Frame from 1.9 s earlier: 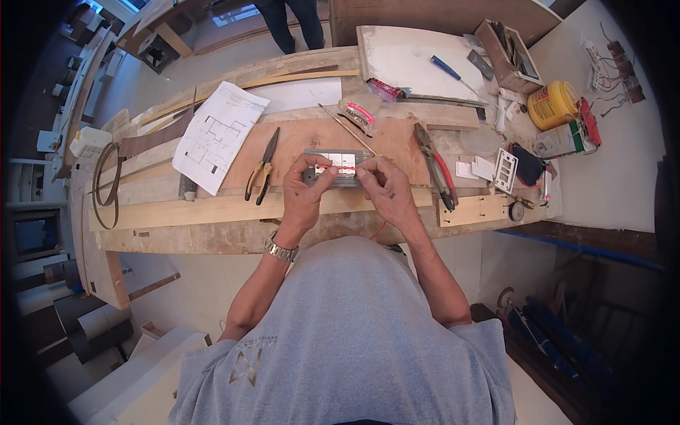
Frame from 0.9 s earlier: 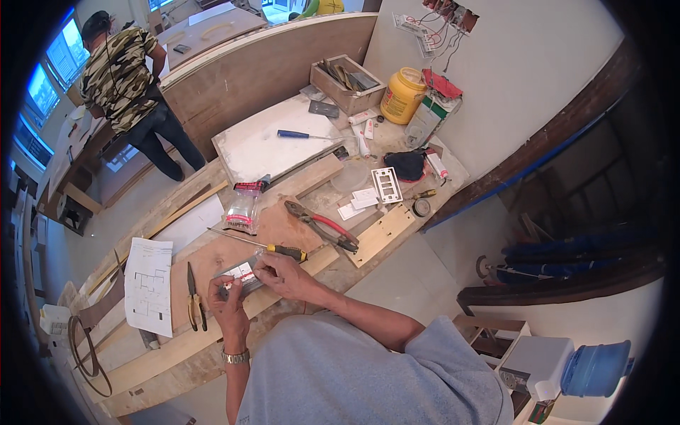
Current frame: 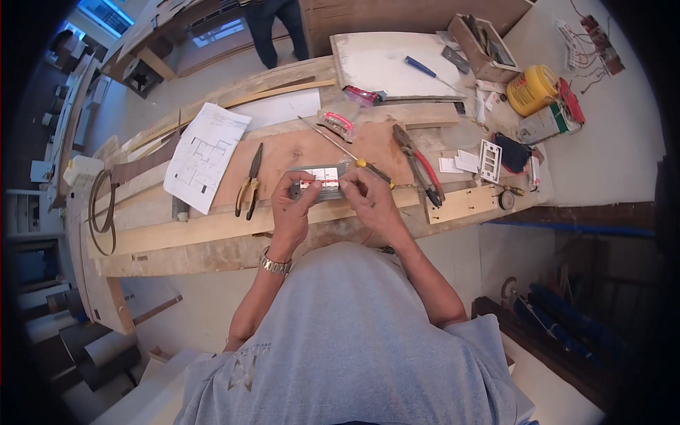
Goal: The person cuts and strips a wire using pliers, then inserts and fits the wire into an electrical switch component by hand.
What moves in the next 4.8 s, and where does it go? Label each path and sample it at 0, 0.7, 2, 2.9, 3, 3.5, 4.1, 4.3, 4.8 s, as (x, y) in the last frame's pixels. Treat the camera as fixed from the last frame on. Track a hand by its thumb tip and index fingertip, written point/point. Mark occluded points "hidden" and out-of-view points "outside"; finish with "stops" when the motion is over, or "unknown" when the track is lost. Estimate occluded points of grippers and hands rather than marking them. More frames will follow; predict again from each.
grey and white electrical switch: (321, 182) (312, 184) (281, 179) stops
red wire: (329, 184) (328, 185) (344, 239) (358, 159) (360, 153) (372, 142) (362, 147) (360, 153) (362, 170)
red-handled combination pliers: (418, 163) (418, 163) (418, 163) (420, 159) (428, 171) (348, 179) (341, 176) (342, 181) (350, 187)
left hand: (318, 184)/(312, 180) (319, 185)/(313, 182) (329, 188)/(330, 177) (285, 174)/(289, 174) (292, 168)/(295, 170) (323, 149)/(323, 156) (325, 157)/(323, 158) (327, 163)/(324, 163) (338, 173)/(335, 173)
right hand: (344, 183)/(344, 185) (342, 186)/(344, 182) (345, 182)/(348, 179) (416, 178)/(425, 174) (414, 192)/(419, 191) (351, 219)/(347, 195) (345, 210)/(347, 182) (350, 199)/(348, 195) (341, 212)/(351, 219)

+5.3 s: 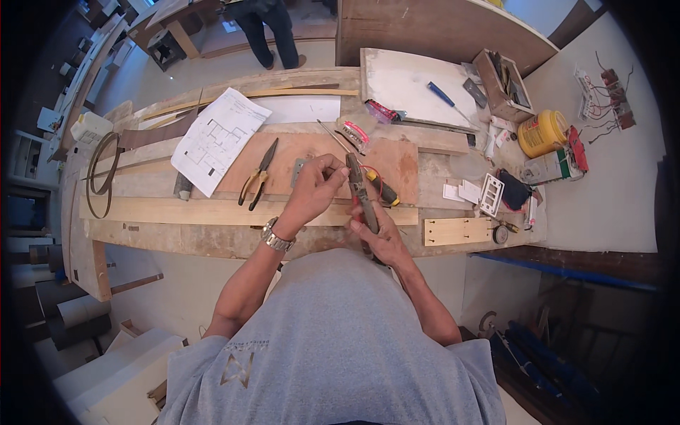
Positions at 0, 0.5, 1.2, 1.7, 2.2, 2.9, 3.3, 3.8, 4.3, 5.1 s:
red wire: (374, 171) (420, 198) (414, 183) (408, 189) (385, 151) (354, 189) (332, 163) (375, 143) (384, 141) (387, 141)
red-handled combination pliers: (359, 191) (364, 187) (368, 190) (367, 192) (375, 186) (376, 171) stops
yellow-handled needle-nose pliers: (259, 175) (259, 175) (259, 175) (259, 175) (259, 175) (267, 161) (261, 191) (365, 213) (383, 206) (379, 211)
left hand: (347, 172)/(344, 176) (350, 167)/(352, 173) (354, 172)/(355, 178) (357, 179)/(356, 184) (351, 169)/(351, 173) (279, 222)/(283, 218) (268, 191)/(274, 193) (326, 157)/(327, 162) (342, 153)/(341, 158) (344, 151)/(343, 156)
right hand: (352, 224)/(355, 215) (357, 215)/(359, 206) (360, 216)/(363, 210) (360, 214)/(364, 213) (368, 209)/(376, 201) (244, 199)/(248, 182) (278, 203)/(274, 193) (365, 255)/(350, 227) (368, 233)/(376, 218) (373, 231)/(376, 220)

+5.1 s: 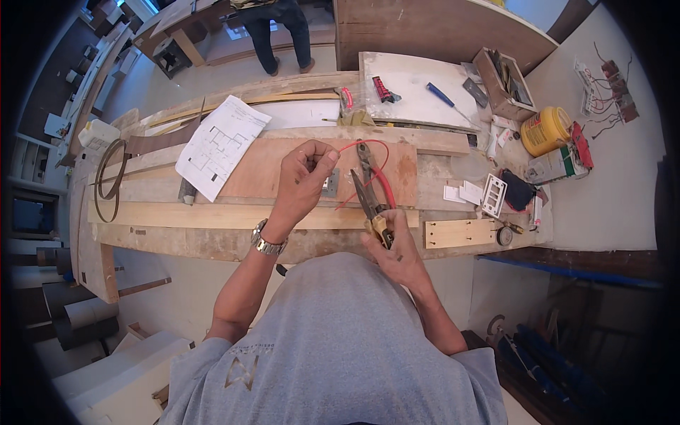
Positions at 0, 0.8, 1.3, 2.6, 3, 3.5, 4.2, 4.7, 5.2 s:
red wire: (379, 142) (386, 159) (386, 162) (393, 170) (402, 172) (405, 178) (384, 243) (376, 244) (427, 202)
yellow-handled needle-nose pliers: (373, 212) (368, 186) (369, 188) (376, 200) (376, 200) (384, 212) (407, 185) (404, 179) (365, 209)
left hand: (337, 154)/(337, 159) (352, 171)/(351, 176) (355, 175)/(353, 178) (360, 186)/(367, 193) (360, 189)/(367, 198) (367, 207)/(363, 202) (356, 199)/(358, 202) (340, 193)/(342, 190) (339, 179)/(340, 175)
right hand: (368, 233)/(373, 222) (363, 206)/(365, 206) (366, 204)/(367, 198) (356, 215)/(370, 201) (352, 213)/(355, 204) (380, 232)/(383, 226) (397, 197)/(411, 191) (392, 195)/(409, 186) (360, 233)/(366, 223)

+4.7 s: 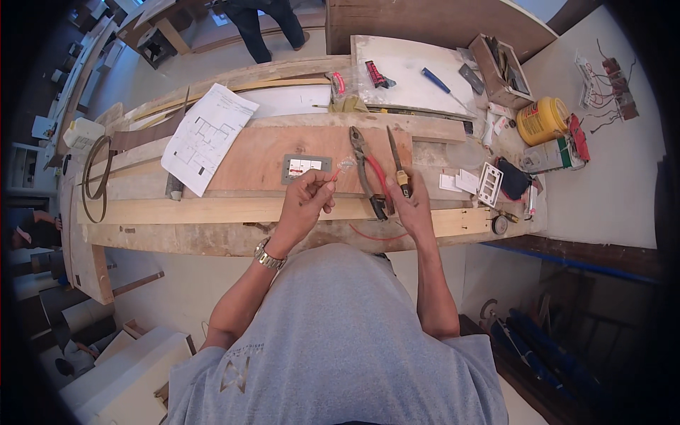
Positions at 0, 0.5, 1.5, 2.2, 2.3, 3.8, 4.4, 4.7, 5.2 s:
red wire: (372, 237) (425, 193) (426, 196) (426, 197) (426, 197) (381, 238) (425, 189) (424, 193) (419, 185)
red-handled combination pliers: (369, 169) (369, 169) (369, 169) (369, 169) (369, 169) (382, 157) (370, 158) (364, 157) (383, 165)
yellow-handled needle-nose pliers: (399, 169) (361, 201) (365, 178) (343, 173) (346, 179) (325, 171) (326, 161) (331, 171) (307, 161)
left hand: (334, 185)/(335, 181) (333, 170)/(333, 165) (352, 192)/(351, 183) (351, 196)/(338, 173) (353, 202)/(338, 175) (333, 194)/(336, 195) (326, 191)/(335, 190) (330, 202)/(339, 200) (299, 188)/(294, 174)
right hand: (387, 185)/(404, 175) (355, 225)/(360, 214) (365, 193)/(368, 201) (373, 150)/(375, 134) (372, 149)/(375, 138) (383, 194)/(391, 193) (383, 206)/(378, 167) (382, 199)/(372, 161) (380, 202)/(374, 178)

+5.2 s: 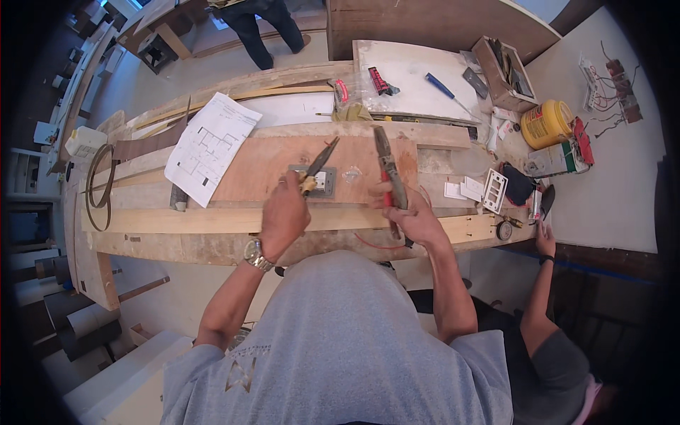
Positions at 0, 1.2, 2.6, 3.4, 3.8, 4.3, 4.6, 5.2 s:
red wire: (426, 195) (385, 249) (433, 207) (431, 212) (424, 211) (429, 205) (426, 203) (430, 210)
yellow-handled needle-nose pliers: (313, 172) (332, 209) (259, 186) stops
left hand: (305, 198)/(300, 184) (315, 231)/(325, 220) (338, 207)/(340, 197) (329, 219)/(332, 213) unknown
right hand: (387, 212)/(380, 188) (426, 178)/(425, 169) (358, 193)/(351, 192) (349, 210)/(343, 213) (353, 200)/(352, 204) (367, 201)/(371, 200) (364, 211)/(365, 204) (367, 206)/(367, 203)

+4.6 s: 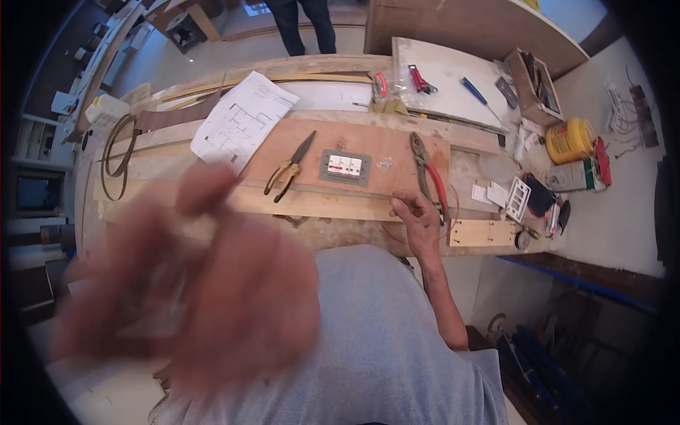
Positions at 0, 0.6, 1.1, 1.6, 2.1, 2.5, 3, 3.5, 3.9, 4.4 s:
grey and white electrical switch: (344, 167) (349, 166) (352, 190) (354, 192) (354, 195) (351, 196) (347, 199) (347, 197) stops
left hand: (311, 241)/(222, 158) (341, 183)/(346, 152) (352, 204)/(352, 179) (357, 204)/(357, 179) (358, 204)/(359, 180) (353, 200)/(350, 168) (357, 218)/(360, 192) (362, 219)/(358, 192) (363, 217)/(360, 189) (361, 213)/(356, 186)
right hand: (395, 203)/(396, 197) (398, 198)/(398, 195) (381, 186)/(380, 184) (372, 192)/(375, 190) (374, 195)/(369, 187) (369, 195)/(366, 189) (368, 202)/(364, 198) (365, 208)/(366, 197) (366, 209)/(368, 201) (368, 203)/(366, 197)

